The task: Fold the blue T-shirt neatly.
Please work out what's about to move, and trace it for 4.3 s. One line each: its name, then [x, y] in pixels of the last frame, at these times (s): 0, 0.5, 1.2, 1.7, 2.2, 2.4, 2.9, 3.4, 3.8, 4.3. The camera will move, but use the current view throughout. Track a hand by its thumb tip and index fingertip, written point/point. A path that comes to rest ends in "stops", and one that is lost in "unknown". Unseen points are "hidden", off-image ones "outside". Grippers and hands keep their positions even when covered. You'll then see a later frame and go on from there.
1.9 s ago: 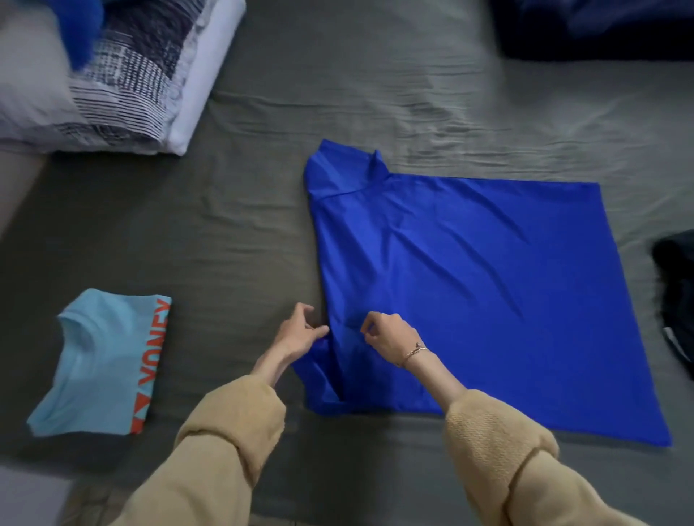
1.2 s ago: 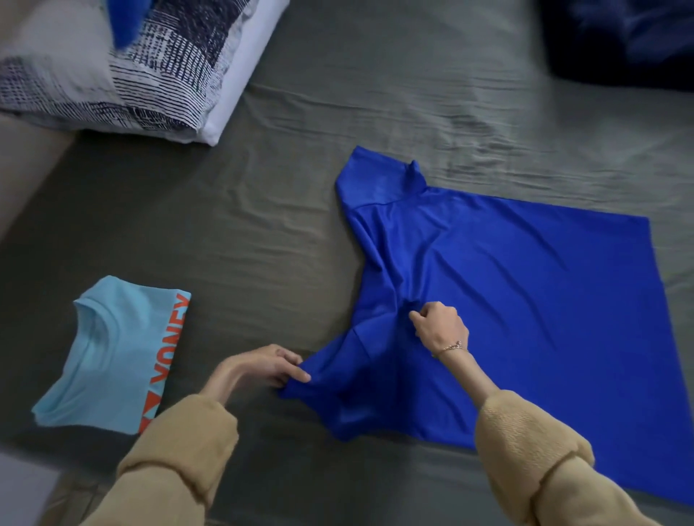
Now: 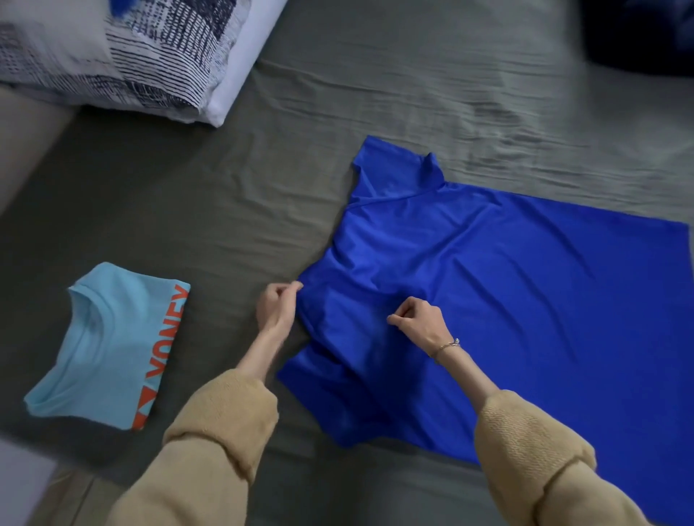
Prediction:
royal blue T-shirt: [504, 331] [498, 340] [479, 333] [486, 338] [491, 340] [485, 336] [465, 327] [432, 299] [435, 302] [431, 305]
left hand: [297, 283]/[289, 286] [316, 319]/[309, 311] [293, 338]/[277, 330] [301, 401]/[281, 392] [302, 396]/[280, 395] [300, 337]/[291, 351] [336, 288]/[330, 291] [319, 294]/[327, 299] [311, 302]/[315, 304] [293, 311]/[298, 297]
right hand: [389, 317]/[395, 319] [312, 406]/[310, 365] [319, 485]/[316, 437] [347, 445]/[344, 427] [362, 443]/[358, 453] [364, 380]/[354, 382] [355, 259]/[343, 240] [329, 231]/[346, 231] [335, 247]/[334, 244] [329, 223]/[314, 219]

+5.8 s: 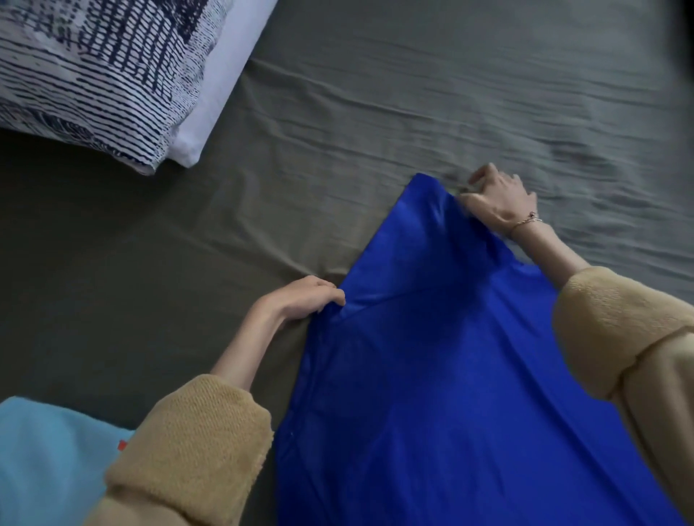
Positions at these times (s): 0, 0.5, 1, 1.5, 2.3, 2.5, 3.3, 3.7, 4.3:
royal blue T-shirt: [488, 418] [499, 426] [514, 447] [535, 444] [583, 448] [575, 452] [596, 505] outside [603, 523]
left hand: [346, 298]/[341, 305] [355, 295]/[346, 304] [341, 284]/[330, 309] [447, 293]/[453, 254] [553, 270]/[551, 266] [562, 272]/[553, 256] [613, 519]/[568, 446] outside outside/[429, 473]
right hand: [457, 194]/[470, 186] [481, 204]/[489, 206] [516, 221]/[518, 221] [670, 313]/[659, 293] outside outside outside outside outside

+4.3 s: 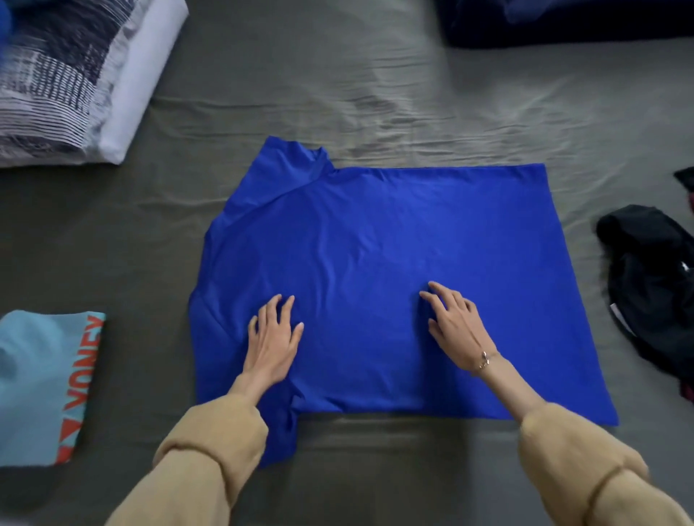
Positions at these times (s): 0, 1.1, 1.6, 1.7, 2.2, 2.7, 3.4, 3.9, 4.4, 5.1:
royal blue T-shirt: [396, 293] [368, 258] [365, 261] [368, 263] [359, 292] [367, 294] [385, 283] [376, 250] [381, 245] [381, 254]
left hand: [299, 319]/[288, 293] [297, 167]/[290, 146] [258, 202]/[242, 182] [249, 220]/[235, 199] [218, 331]/[206, 303] [253, 352]/[247, 326] [309, 406]/[329, 392] [308, 303]/[321, 303] [331, 283]/[323, 274] [233, 324]/[247, 312]
right hand: [441, 338]/[429, 306] [303, 170]/[305, 147] [289, 206]/[292, 181] [270, 242]/[269, 222] [247, 395]/[233, 365] [293, 381]/[278, 363] [538, 425]/[508, 397] [561, 302]/[554, 297] [547, 293]/[543, 271] [338, 355]/[305, 327]

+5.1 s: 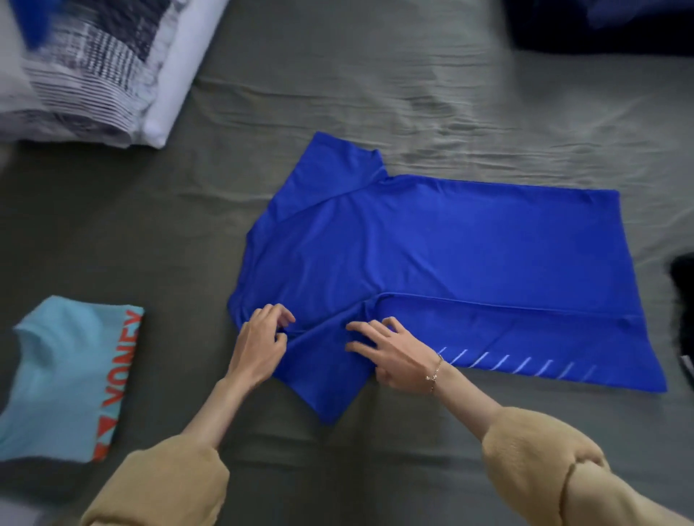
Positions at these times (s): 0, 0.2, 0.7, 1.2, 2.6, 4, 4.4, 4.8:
royal blue T-shirt: [439, 277] [436, 275] [406, 273] [406, 271] [417, 267] [429, 275] [439, 282] [433, 290]
left hand: [276, 334]/[292, 323] [248, 355]/[275, 338] [258, 311]/[253, 315] [252, 319]/[245, 318] [266, 283]/[275, 294] [419, 197]/[417, 173] [368, 238]/[386, 229] [372, 288]/[388, 282]
right hand: [384, 378]/[352, 346] [361, 397]/[335, 374] [299, 261]/[307, 260] [307, 261]/[316, 231] [373, 292]/[352, 294] [573, 212]/[558, 182] [591, 261]/[583, 251] [621, 296]/[607, 290]

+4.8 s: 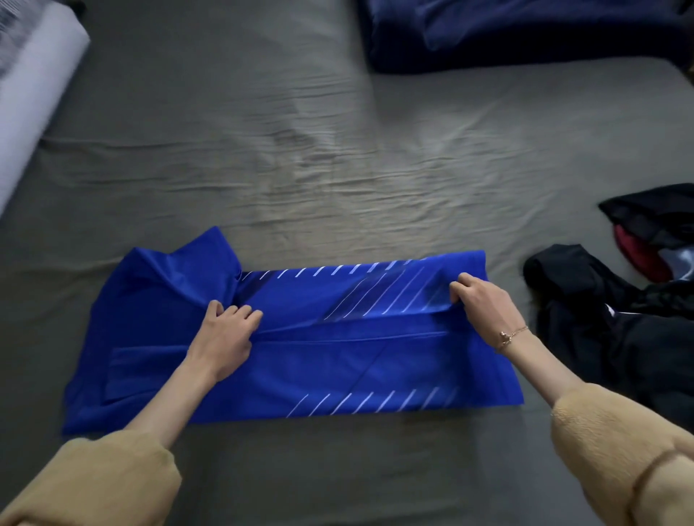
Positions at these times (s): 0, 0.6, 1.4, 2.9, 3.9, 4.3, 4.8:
royal blue T-shirt: [293, 336] [296, 340] [294, 336] [287, 333] [262, 331] [269, 334] [271, 336]
left hand: [230, 346]/[245, 336] [246, 350]/[238, 349] [241, 328]/[236, 318] [143, 290]/[158, 301] [133, 297]/[117, 283] [144, 308]/[138, 308] [133, 296]/[137, 287]
right hand: [481, 307]/[466, 304] [452, 339]/[459, 335] [462, 331]/[465, 323] [202, 266]/[217, 243] [181, 309]/[178, 312] [203, 317]/[197, 297] [218, 298]/[224, 304]

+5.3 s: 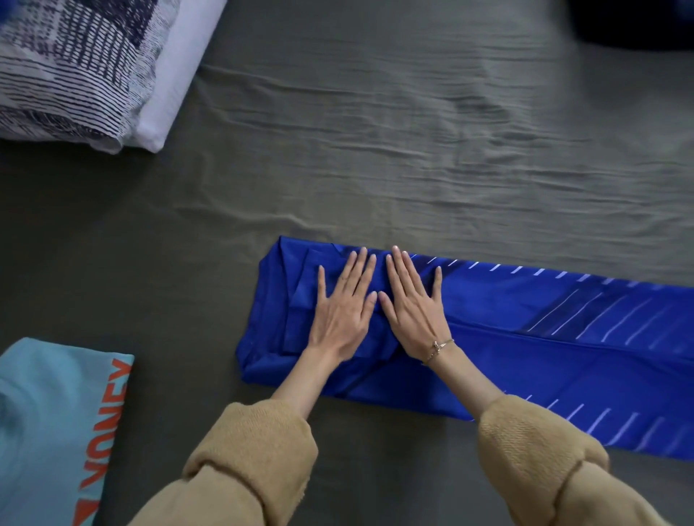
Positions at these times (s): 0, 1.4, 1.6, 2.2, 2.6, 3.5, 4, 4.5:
royal blue T-shirt: [472, 342] [502, 350] [492, 345] [405, 342] [372, 329] [372, 324] [366, 326] [362, 326]
left hand: [372, 291]/[367, 255] [662, 340]/[649, 303] [577, 324]/[562, 304] [331, 296]/[338, 303] [282, 268]/[304, 281] [275, 330]/[264, 265] [378, 327]/[388, 308] [382, 301]/[387, 296]
right hand: [381, 290]/[390, 257] outside outside [420, 305]/[425, 305] [298, 288]/[307, 281] [396, 301]/[395, 291] [466, 313]/[496, 311] [442, 310]/[445, 302]

